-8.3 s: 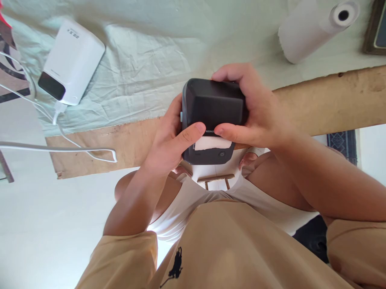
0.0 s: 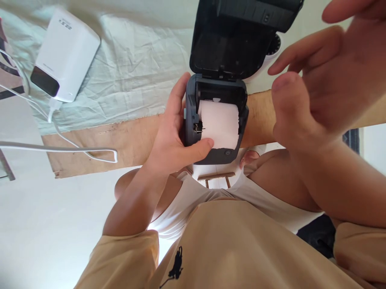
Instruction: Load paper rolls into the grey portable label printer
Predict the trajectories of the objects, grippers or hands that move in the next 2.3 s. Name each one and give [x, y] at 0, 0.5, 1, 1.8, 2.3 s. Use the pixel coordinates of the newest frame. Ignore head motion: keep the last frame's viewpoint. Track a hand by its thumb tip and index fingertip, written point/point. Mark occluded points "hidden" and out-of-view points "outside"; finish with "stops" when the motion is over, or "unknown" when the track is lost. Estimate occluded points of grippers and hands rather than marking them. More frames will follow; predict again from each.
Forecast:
grey portable label printer: [216, 115] [219, 117] [215, 119] [210, 107] [209, 108]
thicker white paper roll: [219, 123] [223, 142] [218, 142] [213, 133] [211, 134]
left hand: [217, 133]/[188, 74] [209, 135]/[197, 83] [206, 116]/[206, 104] [167, 90]/[213, 89] [157, 83]/[202, 90]

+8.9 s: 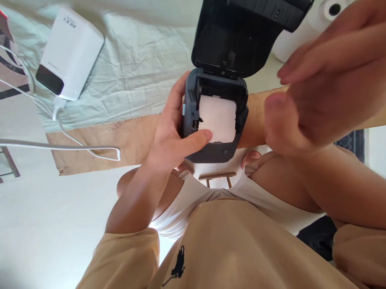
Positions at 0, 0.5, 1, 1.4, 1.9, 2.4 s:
thin paper roll with black core: [221, 124] [217, 138] stops
right hand: [260, 106]/[258, 84] [251, 103]/[253, 80] [225, 123]/[217, 81] [223, 129]/[220, 75] [222, 129]/[220, 78] [223, 124]/[214, 83]

